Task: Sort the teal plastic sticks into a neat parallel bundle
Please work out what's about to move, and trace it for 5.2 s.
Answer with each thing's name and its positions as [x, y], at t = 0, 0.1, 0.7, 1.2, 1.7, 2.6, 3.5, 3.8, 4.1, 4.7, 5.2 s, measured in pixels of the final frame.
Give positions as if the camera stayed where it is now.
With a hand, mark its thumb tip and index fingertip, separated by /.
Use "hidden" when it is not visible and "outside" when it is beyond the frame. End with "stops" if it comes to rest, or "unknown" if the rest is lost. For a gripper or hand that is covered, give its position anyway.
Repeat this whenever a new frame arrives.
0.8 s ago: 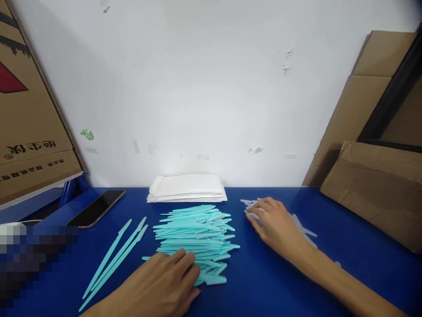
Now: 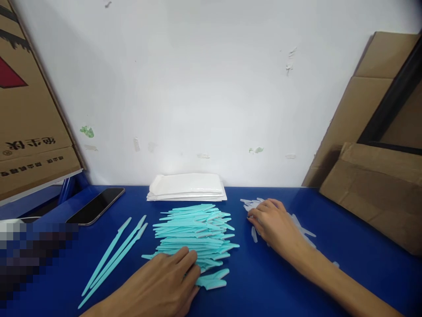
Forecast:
teal plastic razor stick: [202, 280] [202, 280] [202, 280] [204, 272] [197, 243] [202, 245] [129, 223] [115, 248] stops
teal plastic razor stick: hidden hidden hidden [194, 283] [194, 283] [194, 283] [194, 283] [194, 283] [200, 286] [198, 252] [196, 237]
translucent plastic cap: [254, 234] [254, 234] [253, 236] [247, 234] [243, 223] [227, 243] [138, 215] [134, 218] [134, 218] [134, 218] hidden
translucent plastic cap: hidden hidden hidden hidden hidden hidden hidden hidden [246, 218] [244, 221] [231, 232]
left hand: [194, 284]/[192, 286] [194, 283]/[193, 286] [191, 284]/[192, 288] [193, 276]/[195, 281] [167, 256]/[196, 248] [177, 256]/[200, 251] [121, 219]/[121, 233] [173, 237]/[171, 245] [189, 296]/[189, 298] [188, 257]/[194, 263] [177, 243]/[190, 245]
right hand: [251, 215]/[250, 219] [251, 214]/[249, 220] [253, 234]/[252, 239] [246, 234]/[248, 237] [247, 224]/[244, 228] [235, 249]/[222, 244] [249, 215]/[238, 207] [249, 218]/[242, 213] [249, 220]/[251, 222] [250, 217]/[246, 222] [237, 236]/[231, 231]

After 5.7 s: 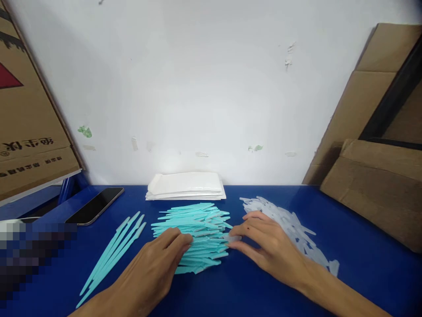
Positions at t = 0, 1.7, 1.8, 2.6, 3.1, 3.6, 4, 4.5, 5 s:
teal plastic razor stick: [196, 239] [132, 219] [134, 219] [113, 248] [113, 248] [113, 248] hidden hidden hidden
teal plastic razor stick: [175, 271] [175, 271] [175, 271] [188, 269] [189, 268] [196, 272] [192, 239] [194, 243] [202, 264]
translucent plastic cap: [231, 238] [138, 214] [139, 214] [135, 216] hidden hidden hidden hidden hidden
translucent plastic cap: hidden hidden hidden [252, 224] [246, 232] [235, 226] [226, 241] [224, 243] [215, 263]
left hand: [183, 245]/[194, 248] [123, 227]/[124, 237] [129, 223]/[128, 232] [180, 276]/[178, 285] [165, 280]/[173, 283] [177, 279]/[182, 285] [162, 252]/[187, 250] [167, 252]/[188, 254] [188, 269]/[199, 271]
right hand: [232, 242]/[231, 242] [243, 219]/[237, 219] [242, 219]/[237, 218] [254, 221]/[260, 228] [248, 231]/[255, 241] [248, 228]/[232, 227] [235, 247]/[224, 239] [233, 247]/[223, 244] [226, 264]/[218, 264]

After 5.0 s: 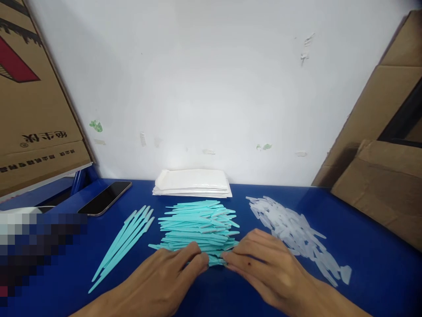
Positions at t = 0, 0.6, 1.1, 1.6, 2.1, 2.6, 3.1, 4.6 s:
teal plastic razor stick: [208, 260] [149, 202] [138, 218] [125, 237] [125, 237] [125, 237] [125, 237] hidden
teal plastic razor stick: hidden [186, 256] [186, 256] [200, 256] [199, 257] [199, 267] [202, 269] [203, 243]
translucent plastic cap: [222, 260] [164, 191] [156, 200] [147, 210] hidden hidden hidden hidden
translucent plastic cap: hidden hidden hidden hidden hidden hidden [248, 212] [233, 241]
left hand: [194, 264]/[205, 266] [146, 204]/[144, 213] [164, 215]/[161, 221] [186, 260]/[193, 264] [178, 261]/[194, 261] [191, 268]/[194, 269] [194, 271]/[192, 277] [198, 250]/[201, 246]
right hand: [233, 261]/[225, 261] [247, 236]/[235, 231] [243, 239]/[231, 234] [255, 212]/[245, 203] [253, 215]/[242, 203] [261, 208]/[257, 208] [254, 213]/[252, 218] [242, 245]/[233, 240]

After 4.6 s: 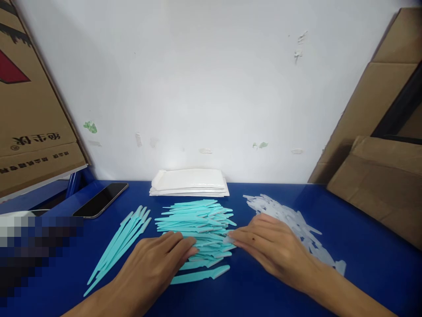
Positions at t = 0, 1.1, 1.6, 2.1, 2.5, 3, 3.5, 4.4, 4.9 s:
teal plastic razor stick: [198, 243] hidden [132, 213] [116, 233] stops
teal plastic razor stick: [196, 276] [196, 276] [196, 276] [202, 275] [201, 274] [200, 241] [200, 235] [207, 256] [157, 199]
translucent plastic cap: [228, 240] hidden [138, 207] [137, 208] [137, 208] [137, 208] [137, 208] hidden hidden
translucent plastic cap: hidden hidden hidden [259, 215] [254, 219] [249, 206] [239, 226] [224, 256] [174, 187]
right hand: [238, 243]/[229, 239] [247, 224]/[235, 217] [249, 216]/[239, 209] [259, 211]/[266, 220] [256, 216]/[264, 225] [253, 211]/[248, 207] [246, 228]/[234, 216] [233, 255]/[224, 250] [250, 224]/[237, 212]

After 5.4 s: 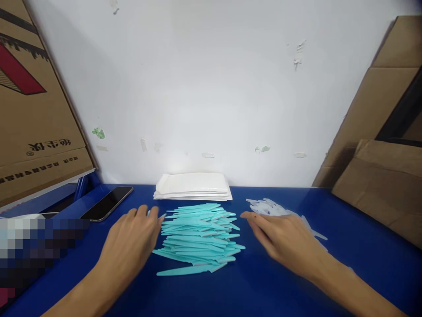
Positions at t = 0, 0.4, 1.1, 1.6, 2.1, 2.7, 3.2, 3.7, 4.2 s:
teal plastic razor stick: [150, 223] [138, 243] stops
teal plastic razor stick: [191, 269] [204, 267] [205, 273] [200, 235] [203, 238] [205, 242] [206, 244] [186, 214] [155, 218]
translucent plastic cap: [169, 204] [161, 217] [161, 217] [161, 217] [161, 217] [161, 217] [161, 217] hidden hidden
translucent plastic cap: hidden hidden [255, 211] [247, 213] [238, 231] [233, 241] [229, 243] [201, 208] hidden
right hand: [255, 223]/[243, 216] [260, 220]/[257, 219] [277, 224]/[259, 220] [269, 227]/[244, 216] [246, 236]/[233, 230] [234, 242]/[240, 244] [231, 246]/[231, 245] [244, 231]/[234, 219] [254, 217]/[245, 204]

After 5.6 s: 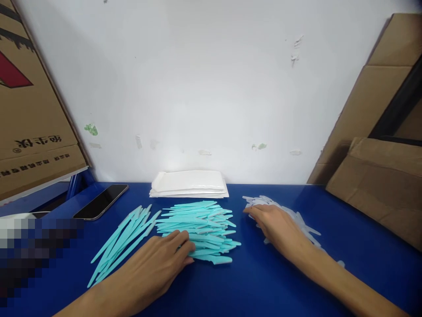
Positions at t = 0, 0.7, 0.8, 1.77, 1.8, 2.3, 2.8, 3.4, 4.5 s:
teal plastic razor stick: [196, 249] [193, 238] [194, 238] [191, 228] [191, 228] [198, 235] [144, 213] [138, 230] [138, 230]
teal plastic razor stick: [200, 257] [200, 257] [200, 257] [200, 257] [200, 257] [200, 257] [200, 257] [201, 269] [201, 238]
translucent plastic cap: [247, 210] [241, 226] [241, 223] [233, 221] [233, 221] [225, 233] [159, 199] [161, 206] [161, 206]
translucent plastic cap: hidden hidden hidden hidden hidden hidden hidden [252, 217] [229, 238]
left hand: [187, 258]/[190, 261] [180, 241]/[188, 246] [182, 240]/[188, 246] [178, 231]/[185, 232] [179, 232]/[186, 233] [178, 237]/[192, 235] [143, 214]/[139, 224] [191, 271]/[192, 277] [173, 249]/[198, 242]
right hand: [259, 216]/[245, 216] [243, 217]/[239, 223] [244, 215]/[241, 220] [243, 221]/[236, 221] [242, 222]/[235, 223] [236, 236]/[227, 230] [241, 224]/[238, 227] [256, 216]/[255, 219] [237, 244]/[227, 236]

